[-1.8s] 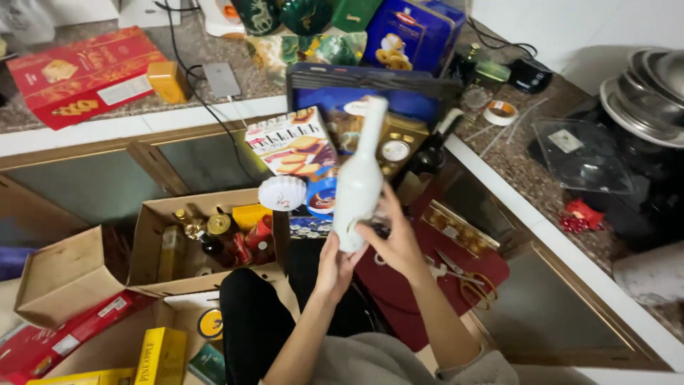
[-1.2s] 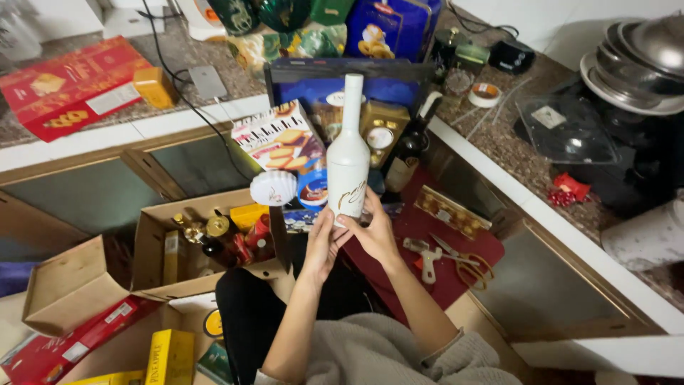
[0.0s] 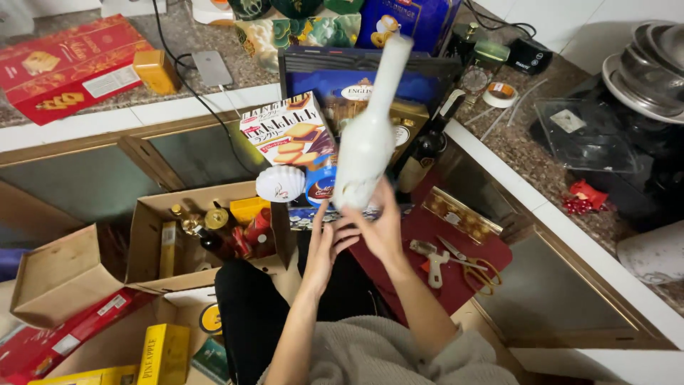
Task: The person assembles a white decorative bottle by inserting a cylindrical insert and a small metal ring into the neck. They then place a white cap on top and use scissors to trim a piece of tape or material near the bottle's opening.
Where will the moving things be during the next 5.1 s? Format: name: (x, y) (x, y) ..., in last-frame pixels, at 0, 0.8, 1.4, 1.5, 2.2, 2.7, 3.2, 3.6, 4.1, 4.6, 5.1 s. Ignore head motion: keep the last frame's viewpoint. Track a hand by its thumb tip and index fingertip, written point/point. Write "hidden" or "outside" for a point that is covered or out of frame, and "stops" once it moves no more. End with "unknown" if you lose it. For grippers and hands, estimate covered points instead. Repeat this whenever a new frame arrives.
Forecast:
white bottle-shaped tin base with candies: (356, 184) (353, 139) (357, 143) (358, 142) (357, 140) (356, 141) (353, 139) (352, 140) (354, 140) (358, 141) (362, 144)
white funnel-shaped bottle neck section: (373, 118) (350, 77) (365, 82) (364, 82) (363, 79) (362, 79) (347, 77) (349, 78) (358, 78) (366, 79) (377, 90)
small white bottle cap: (399, 45) (345, 8) (377, 12) (376, 12) (371, 11) (372, 12) (341, 9) (344, 11) (362, 10) (378, 12) (398, 25)
left hand: (326, 224)/(323, 201) (356, 257)/(354, 249) (352, 256)/(350, 249) (351, 256)/(350, 249) (350, 256)/(350, 248) stops
right hand: (342, 212)/(378, 172) (338, 163)/(374, 140) (338, 164)/(376, 145) (338, 164)/(376, 144) (341, 162)/(378, 141) (340, 163)/(377, 143) (340, 163)/(374, 139) (339, 162)/(373, 138) (339, 165)/(375, 142) (340, 165)/(377, 143) (342, 154)/(391, 128)

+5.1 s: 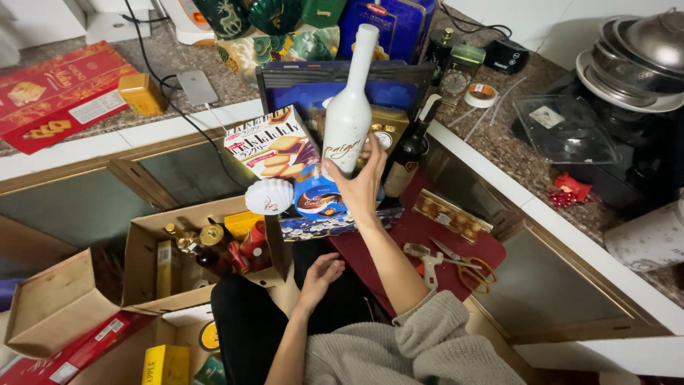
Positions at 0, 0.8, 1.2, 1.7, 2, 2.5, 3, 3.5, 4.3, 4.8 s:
white bottle-shaped tin base with candies: (343, 151) (324, 274) (338, 281) (338, 283) (338, 285) (341, 288) (342, 285) (339, 287) (337, 285) (320, 291)
white funnel-shaped bottle neck section: (353, 97) (336, 235) (356, 241) (360, 244) (361, 249) (366, 250) (365, 249) (357, 249) (358, 249) (336, 246)
small white bottle cap: (368, 33) (361, 185) (397, 192) (392, 207) (395, 212) (401, 218) (397, 217) (384, 202) (389, 210) (360, 193)
left hand: (338, 262)/(338, 255) (357, 271)/(306, 236) (352, 274)/(319, 239) (360, 280)/(344, 268) (361, 285)/(346, 274) (363, 296)/(344, 283) (363, 289)/(343, 277) (358, 290)/(339, 275) (356, 289)/(338, 274) (357, 305)/(307, 238)
right hand: (324, 163)/(371, 134) (353, 252)/(348, 210) (356, 220)/(349, 230) (348, 231)/(340, 243) (350, 236)/(344, 246) (351, 242)/(354, 243) (353, 238)/(347, 246) (388, 225)/(353, 224) (385, 231)/(358, 225) (362, 211)/(330, 213)

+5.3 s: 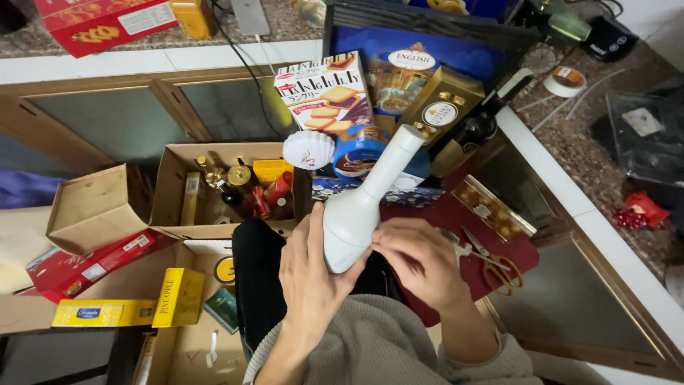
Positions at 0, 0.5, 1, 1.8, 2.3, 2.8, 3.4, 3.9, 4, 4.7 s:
white bottle-shaped tin base with candies: (341, 253) (335, 256) (334, 257) (337, 255) (341, 252) (331, 250) (348, 266) (349, 283) (348, 285) (347, 279)
white funnel-shaped bottle neck section: (364, 200) (356, 197) (356, 199) (358, 198) (362, 196) (319, 181) (347, 187) (349, 201) (347, 205) (331, 223)
small white bottle cap: (409, 138) (398, 130) (399, 131) (401, 134) (404, 134) (309, 103) (346, 119) (350, 128) (344, 131) (317, 164)
left hand: (366, 249)/(316, 206) (352, 252)/(304, 208) (352, 249)/(304, 211) (351, 252)/(308, 208) (356, 251)/(313, 204) (354, 244)/(297, 193) (322, 225)/(351, 209) (308, 228)/(371, 227) (311, 233)/(366, 226) (346, 285)/(326, 215)
right hand: (372, 248)/(384, 235) (366, 245)/(381, 232) (366, 248)/(394, 233) (377, 246)/(376, 232) (379, 231)/(381, 226) (406, 236)/(405, 237) (418, 271)/(419, 269) (405, 232)/(405, 223) (392, 238)/(393, 226) (375, 249)/(372, 226)

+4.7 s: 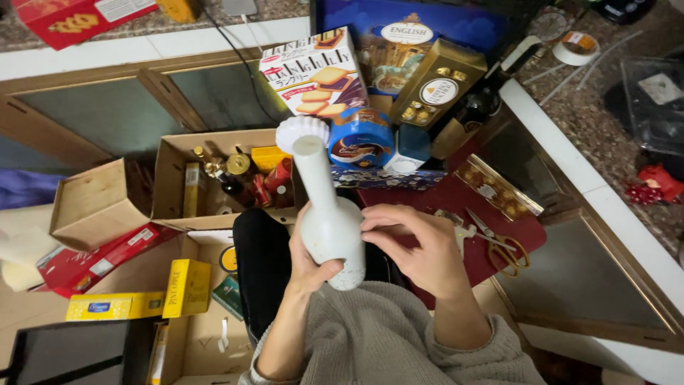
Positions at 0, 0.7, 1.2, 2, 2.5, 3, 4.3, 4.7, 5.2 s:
white bottle-shaped tin base with candies: (343, 266) (346, 268) (339, 269) (331, 241) (347, 257) (361, 251) (368, 231) (383, 226) (397, 217)
white funnel-shaped bottle neck section: (326, 210) (323, 217) (322, 219) (290, 179) (328, 193) (376, 209) (430, 198) (453, 205) (445, 205)
small white bottle cap: (309, 149) (306, 163) (309, 166) (254, 118) (315, 129) (403, 152) (460, 160) (465, 166) (471, 173)
left hand: (342, 272)/(320, 202) (349, 274)/(316, 202) (345, 276)/(315, 202) (312, 226)/(300, 199) (344, 243)/(328, 210) (394, 263)/(364, 204) (396, 256)/(356, 205) (405, 256)/(372, 202) (412, 244)/(394, 197)
right hand: (369, 236)/(365, 212) (367, 234)/(360, 214) (366, 232)/(363, 202) (437, 222)/(437, 201) (414, 242)/(419, 228) (364, 210)/(361, 164) (471, 149)/(455, 165) (482, 165)/(465, 171) (483, 184)/(468, 181)

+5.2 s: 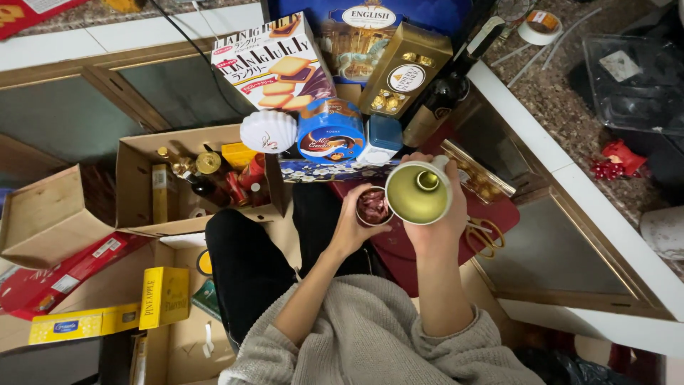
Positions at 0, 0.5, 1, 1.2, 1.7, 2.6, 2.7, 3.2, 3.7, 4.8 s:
white bottle-shaped tin base with candies: (373, 207) (362, 204) (361, 199) stops
white funnel-shaped bottle neck section: (419, 191) (395, 189) (361, 197) (351, 209) (345, 230) (356, 250) (353, 249) (348, 251) (350, 230) (310, 216)
small white bottle cap: (442, 158) (448, 165) (427, 177) (417, 185) (417, 210) (426, 207) (425, 211) (419, 208) hidden hidden
left hand: (392, 232)/(370, 186) (390, 219)/(362, 176) (364, 242)/(308, 169) (364, 213)/(330, 183) (360, 230)/(339, 214) (378, 257)/(355, 249) (373, 252)/(349, 249) (373, 262)/(347, 244) (388, 251)/(305, 205) (320, 226)/(282, 183)
right hand: (455, 167)/(440, 165) (452, 165)/(428, 160) (401, 177)/(404, 166) (399, 182)/(403, 175) (418, 183)/(423, 203) (425, 184)/(433, 205) (427, 187)/(432, 209) (414, 185)/(426, 203) (407, 148)/(390, 165) (345, 221)/(339, 198)

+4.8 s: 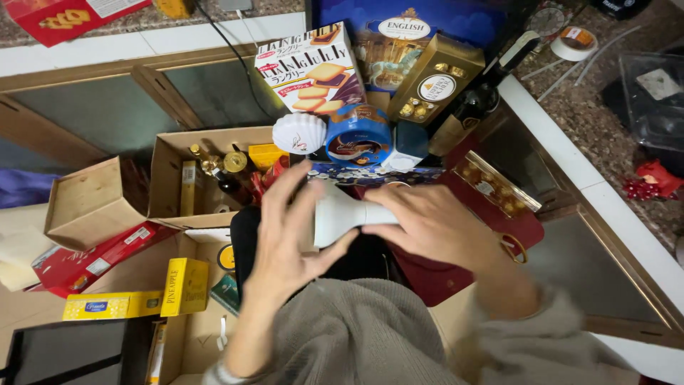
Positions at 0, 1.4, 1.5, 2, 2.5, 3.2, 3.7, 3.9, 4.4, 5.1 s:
white funnel-shaped bottle neck section: (342, 215) (354, 203) (354, 209) (344, 224) (344, 229) (347, 238) (344, 236) (349, 241) (348, 244) (385, 223)
small white bottle cap: hidden (432, 190) (446, 199) (415, 209) (391, 216) (427, 216) (465, 194) (454, 202) hidden hidden
left hand: (351, 226)/(323, 180) (358, 212)/(345, 200) (366, 213)/(355, 204) (374, 211)/(363, 217) (374, 216)/(361, 224) (379, 218)/(362, 220) (380, 223)/(362, 222) (385, 228)/(368, 225) (384, 228)/(366, 226) (396, 228)/(384, 222)
right hand: (373, 223)/(369, 201) (395, 204)/(384, 161) (450, 184)/(423, 154) (419, 227)/(454, 179) (372, 232)/(416, 212) (402, 224)/(430, 207) (451, 196)/(463, 184) (444, 205)/(449, 193) (437, 197)/(437, 183) (414, 241)/(419, 199)

